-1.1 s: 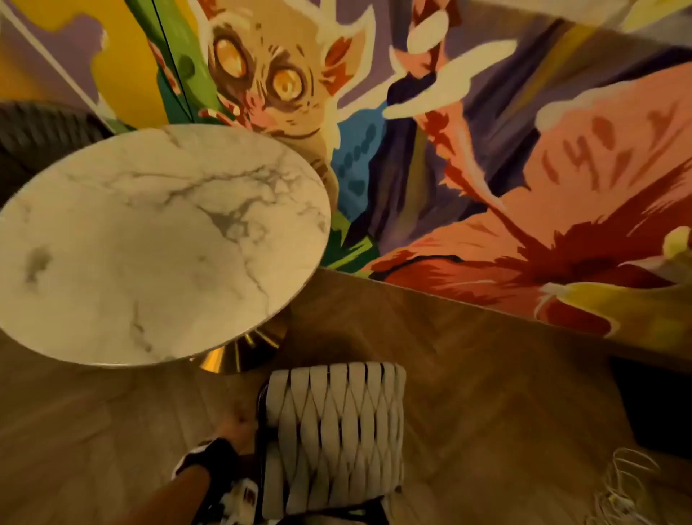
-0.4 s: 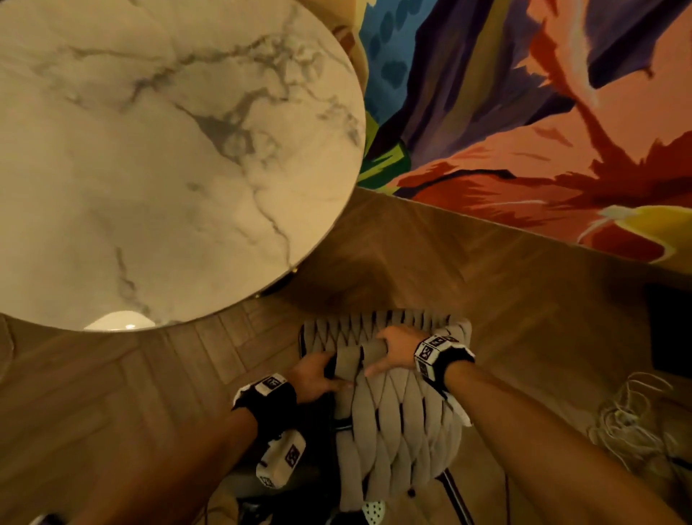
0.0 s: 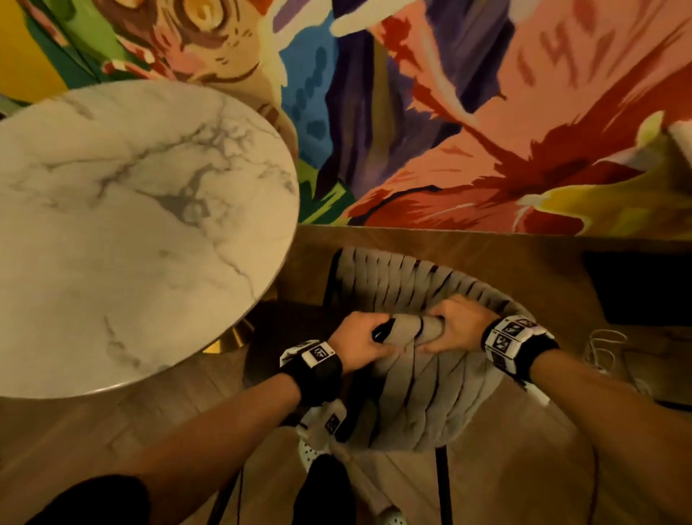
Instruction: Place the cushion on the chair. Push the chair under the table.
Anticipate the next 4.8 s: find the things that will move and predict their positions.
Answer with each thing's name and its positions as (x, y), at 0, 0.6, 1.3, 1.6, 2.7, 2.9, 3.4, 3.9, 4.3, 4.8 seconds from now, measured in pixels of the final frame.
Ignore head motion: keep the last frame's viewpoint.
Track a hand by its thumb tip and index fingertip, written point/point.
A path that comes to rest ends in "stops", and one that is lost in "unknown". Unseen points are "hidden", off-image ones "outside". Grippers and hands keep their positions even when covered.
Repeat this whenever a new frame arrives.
grey woven-back chair with dark seat: (373, 352) (462, 360) (465, 419) (464, 415) (401, 266) (397, 252) (398, 249) (383, 238) (376, 218) (370, 228)
left hand: (402, 352)/(396, 334) (378, 460)/(379, 449) outside outside (192, 512)/(201, 522) (199, 504)/(203, 514) (266, 323)/(278, 324) (287, 333)/(296, 333) (323, 299)/(324, 295) (316, 338)/(313, 309)
right hand: (416, 352)/(430, 337) (434, 473)/(438, 450) outside outside (462, 335)/(463, 335) (462, 322)/(463, 325) (507, 224)/(510, 228) (461, 200)/(467, 195) (445, 204)/(448, 196) (411, 298)/(415, 307)

